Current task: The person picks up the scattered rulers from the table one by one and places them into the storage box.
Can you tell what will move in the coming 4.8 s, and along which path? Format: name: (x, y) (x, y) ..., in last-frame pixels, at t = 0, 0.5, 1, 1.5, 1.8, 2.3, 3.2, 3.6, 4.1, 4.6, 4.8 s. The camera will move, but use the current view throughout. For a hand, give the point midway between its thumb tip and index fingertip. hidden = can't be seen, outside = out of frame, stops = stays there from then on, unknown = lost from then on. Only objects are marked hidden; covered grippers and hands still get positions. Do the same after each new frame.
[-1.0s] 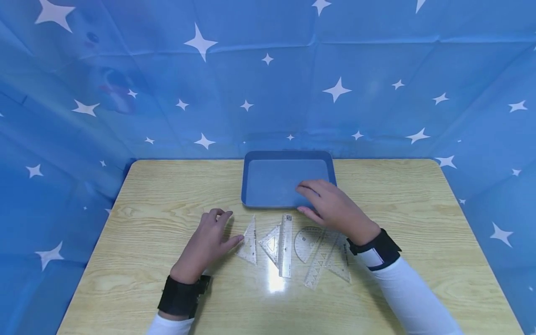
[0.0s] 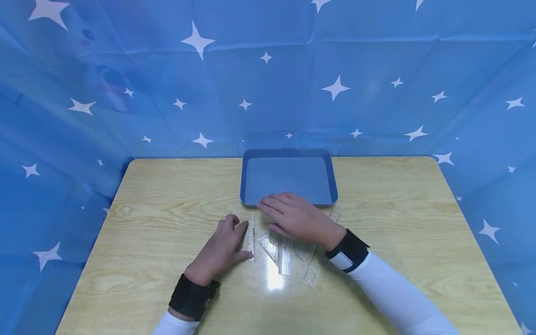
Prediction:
clear narrow triangle ruler: (249, 241) (245, 240) (243, 238) (241, 235) (239, 234) (238, 233) (238, 231) stops
left hand: (250, 237) (245, 235) (243, 234) (241, 239) (237, 243) (234, 237) (232, 237) (234, 235) (235, 236) (235, 232) (232, 226)
right hand: (263, 215) (249, 225) (250, 228) (250, 229) (250, 229) (250, 229) (250, 225) (250, 225) (249, 222) (251, 219) (252, 219)

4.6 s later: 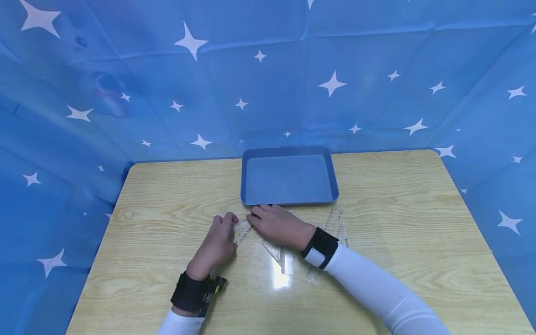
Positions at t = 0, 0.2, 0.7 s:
left hand: (236, 233) (232, 227) (232, 219)

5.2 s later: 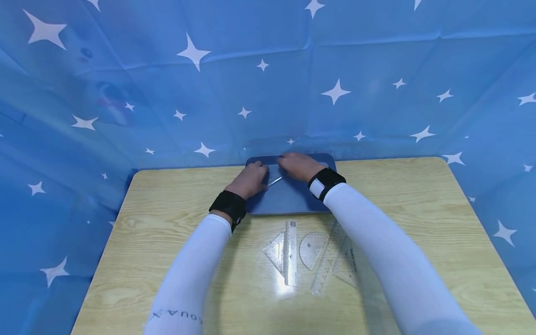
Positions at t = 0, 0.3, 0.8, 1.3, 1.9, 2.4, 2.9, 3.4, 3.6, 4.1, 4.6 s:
left hand: (267, 181) (266, 181) (265, 181) (267, 178) (266, 175) (264, 182) (262, 194) (263, 204) (263, 206) (263, 213) (265, 234)
right hand: (283, 170) (282, 170) (283, 171) (283, 172) (288, 176) (284, 184) (283, 196) (286, 206) (287, 210) (287, 235) (286, 244)

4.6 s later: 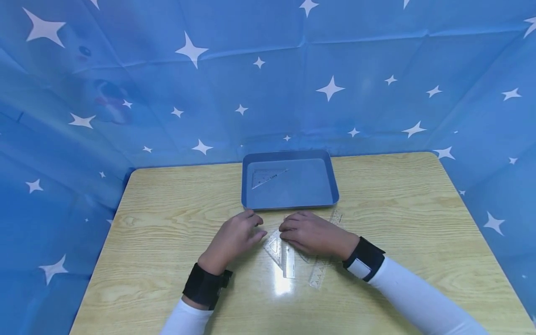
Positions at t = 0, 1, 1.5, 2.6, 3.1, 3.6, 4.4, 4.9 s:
clear isosceles triangle ruler: (274, 246) (269, 232) (268, 231) (267, 232) (269, 231) (270, 225) (275, 204) (278, 196)
left hand: (262, 229) (264, 238) (264, 233) (263, 234) (262, 228) (266, 220) (269, 199) (275, 197)
right hand: (283, 238) (279, 235) (278, 237) (276, 233) (275, 225) (276, 220) (281, 203) (285, 198)

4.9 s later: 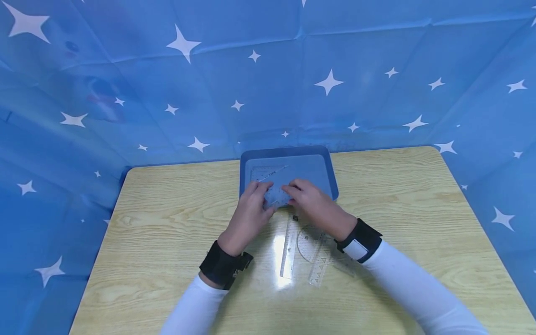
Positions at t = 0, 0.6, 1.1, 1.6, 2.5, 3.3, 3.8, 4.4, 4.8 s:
clear isosceles triangle ruler: (276, 195) (276, 183) (278, 177) (275, 177) (271, 173) (272, 172) (270, 171) (265, 173) (265, 173)
left hand: (273, 195) (273, 185) (274, 179) (272, 180) (264, 179) (264, 179) (262, 173) (260, 166) (262, 167)
right hand: (283, 196) (283, 185) (285, 181) (283, 183) (278, 174) (285, 175) (293, 166) (300, 167) (303, 173)

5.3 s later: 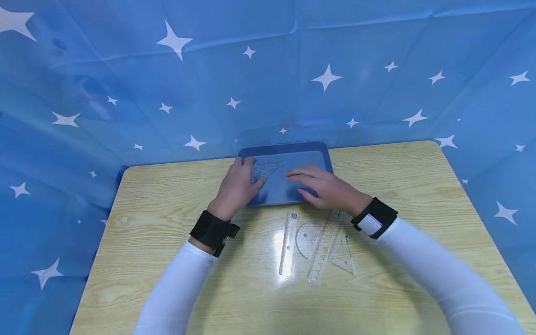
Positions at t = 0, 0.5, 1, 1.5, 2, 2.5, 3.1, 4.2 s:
short clear straight ruler: (288, 244) (288, 244) (288, 244) (288, 244) (288, 242) (282, 236) (275, 232) (273, 232)
left hand: (259, 170) (258, 179) (261, 209) (270, 229) (284, 241) (279, 243) (261, 236) (257, 237)
right hand: (291, 185) (290, 205) (289, 215) (291, 223) (293, 222) (290, 221) (288, 221) (285, 215)

